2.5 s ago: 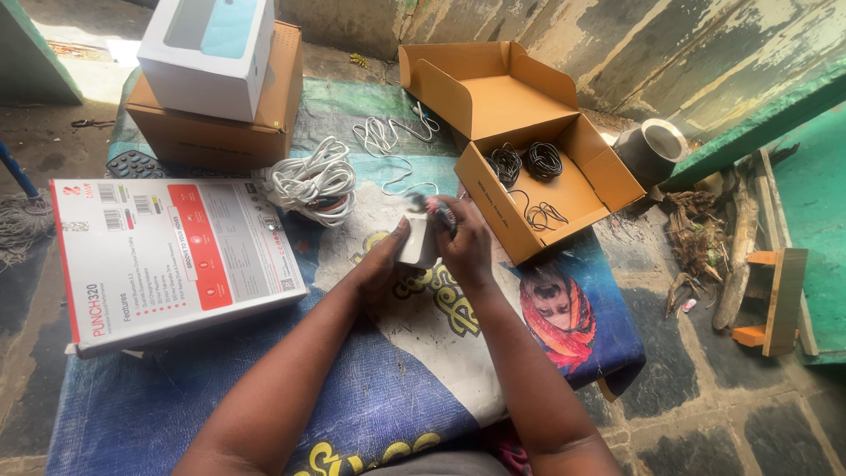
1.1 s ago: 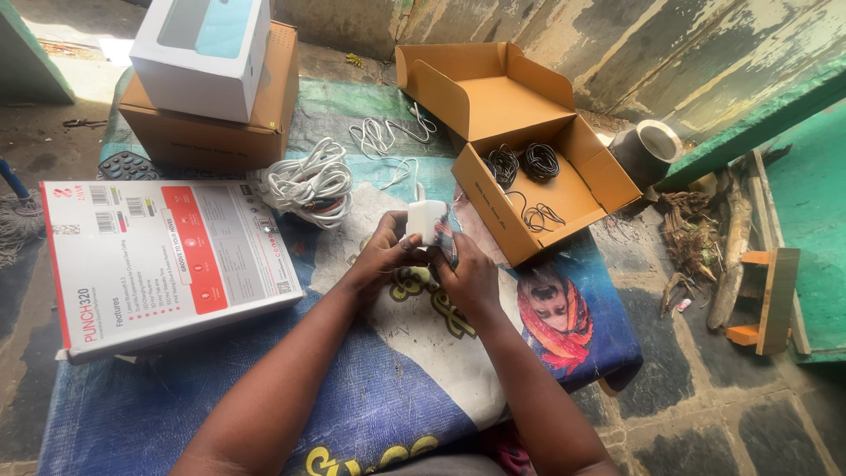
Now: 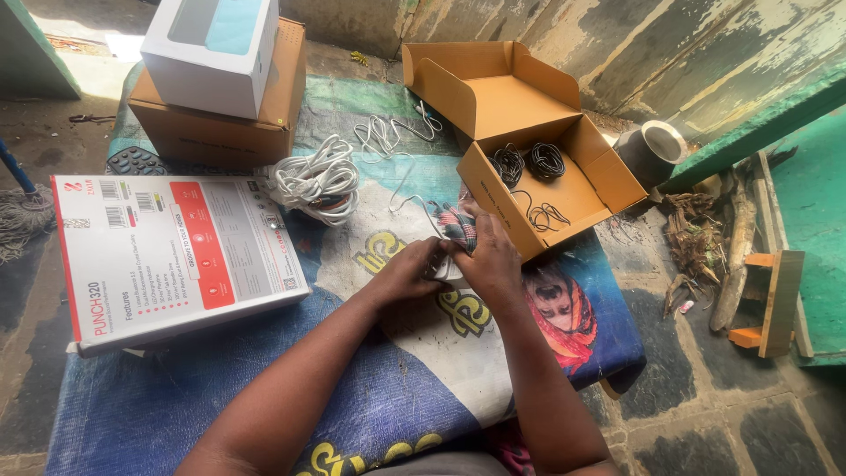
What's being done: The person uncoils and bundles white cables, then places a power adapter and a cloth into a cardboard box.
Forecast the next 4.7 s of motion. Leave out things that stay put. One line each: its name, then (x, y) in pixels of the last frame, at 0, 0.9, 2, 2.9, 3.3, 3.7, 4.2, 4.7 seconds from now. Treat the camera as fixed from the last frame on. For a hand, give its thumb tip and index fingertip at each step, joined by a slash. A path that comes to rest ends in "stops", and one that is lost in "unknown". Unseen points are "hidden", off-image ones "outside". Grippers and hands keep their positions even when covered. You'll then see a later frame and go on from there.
white power adapter with cable: (447, 268) (424, 256) (439, 298) (441, 307) (425, 298) (430, 298) (424, 292) (434, 290)
pink and teal striped cloth: (456, 223) (456, 233) (468, 218) (471, 216) (467, 217) (463, 216) (464, 199) (494, 153)
left hand: (446, 286)/(446, 250) (420, 246)/(421, 239) (453, 277)/(449, 280) (451, 258)/(455, 273) (476, 240)/(470, 229) (464, 257)/(454, 247) (474, 230)/(460, 224) (465, 227)/(438, 226)
right hand: (442, 245)/(467, 207) (450, 249)/(452, 229) (462, 225)/(469, 207) (469, 219)/(478, 204) (464, 219)/(471, 207) (458, 221)/(468, 207) (462, 201)/(471, 186) (488, 169)/(499, 139)

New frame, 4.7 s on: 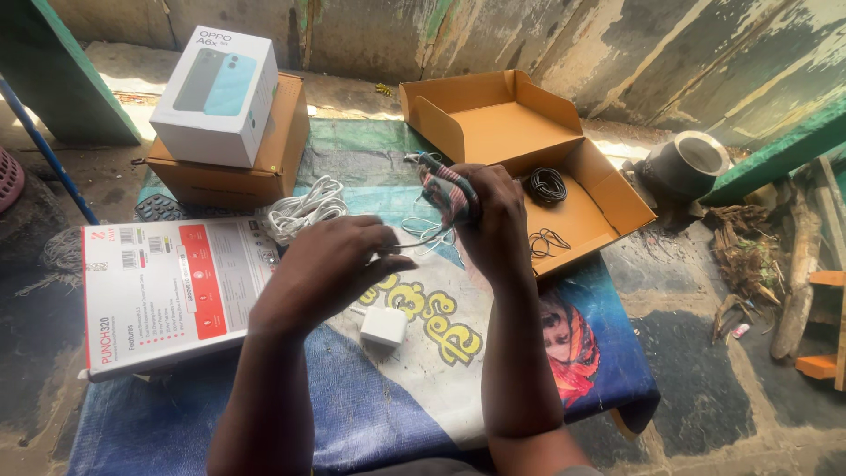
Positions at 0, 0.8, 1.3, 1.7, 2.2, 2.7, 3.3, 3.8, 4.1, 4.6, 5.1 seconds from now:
pink and teal striped cloth: (446, 190) (454, 206) (488, 186) (445, 216) (438, 213) (453, 199) (454, 205) (471, 181) (436, 205) (463, 179) (427, 204)
left hand: (410, 266)/(387, 264) (429, 239)/(403, 223) (411, 251)/(384, 247) (430, 243)/(405, 251) (453, 248)/(432, 241) (438, 262)/(417, 251) (449, 261)/(420, 248) (443, 309)/(430, 300) (451, 252)/(431, 238) (439, 293)/(420, 287) (447, 247)/(427, 244)
right hand: (441, 206)/(449, 177) (449, 212)/(457, 188) (477, 192)/(486, 172) (434, 222)/(440, 201) (434, 219)/(437, 196) (447, 201)/(459, 179) (447, 207)/(452, 185) (465, 190)/(472, 172) (432, 213)/(441, 185) (454, 190)/(461, 170) (425, 210)/(429, 186)

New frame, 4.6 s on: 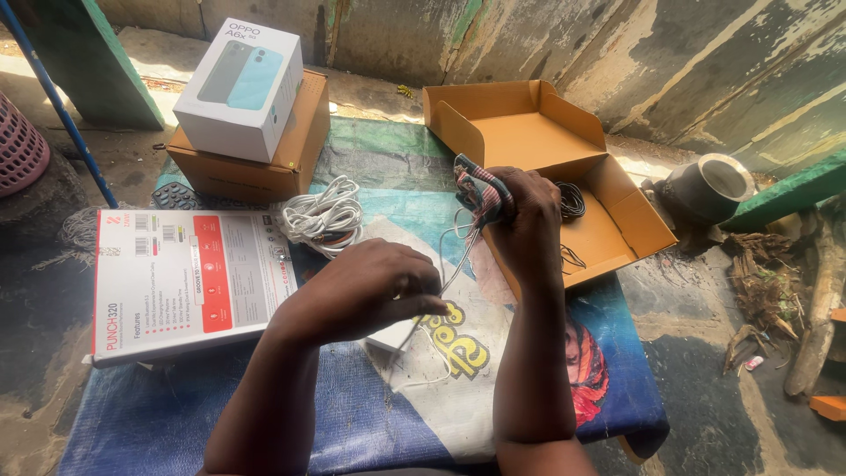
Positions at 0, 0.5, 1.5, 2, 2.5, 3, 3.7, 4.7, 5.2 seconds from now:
pink and teal striped cloth: (481, 190) (439, 213) (483, 185) (441, 208) (472, 186) (452, 201) (438, 203) (452, 202) (513, 198)
left hand: (449, 309)/(429, 300) (460, 260)/(440, 256) (449, 299)/(423, 294) (458, 251)/(433, 229) (456, 343)/(429, 317) (464, 277)/(444, 278) (462, 269)/(444, 274) (460, 274)/(442, 282) (420, 231)/(415, 249)
right hand: (471, 201)/(479, 181) (440, 220)/(445, 196) (476, 191)/(481, 175) (433, 225)/(442, 195) (465, 198)/(470, 177) (448, 206)/(451, 185) (440, 211)/(446, 189) (446, 200)/(451, 183) (494, 217)/(513, 189)

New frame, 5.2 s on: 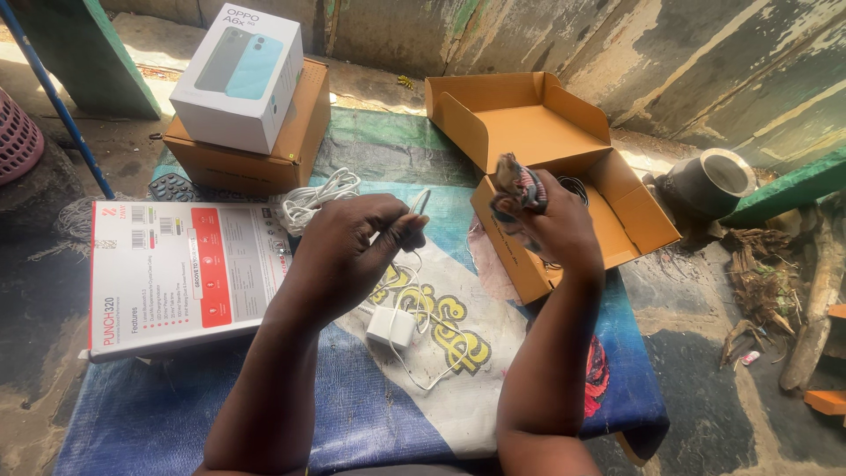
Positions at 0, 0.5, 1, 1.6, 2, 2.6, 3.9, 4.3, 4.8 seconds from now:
pink and teal striped cloth: (517, 189) (548, 250) (500, 292) stops
left hand: (421, 224)/(416, 242) (423, 224)/(419, 240) (457, 247)/(451, 255) (414, 217)/(415, 196) (419, 221)/(419, 206) (419, 206)/(406, 156) (331, 143)/(379, 129) (326, 144)/(344, 99) (468, 220)/(480, 202)
right hand: (494, 208)/(514, 180) (543, 233)/(548, 223) (491, 248)/(480, 247) (442, 239)/(444, 230) (397, 226)/(401, 224) (443, 201)/(448, 199) (398, 233)/(385, 212) (383, 269)/(378, 250) (481, 217)/(485, 209)

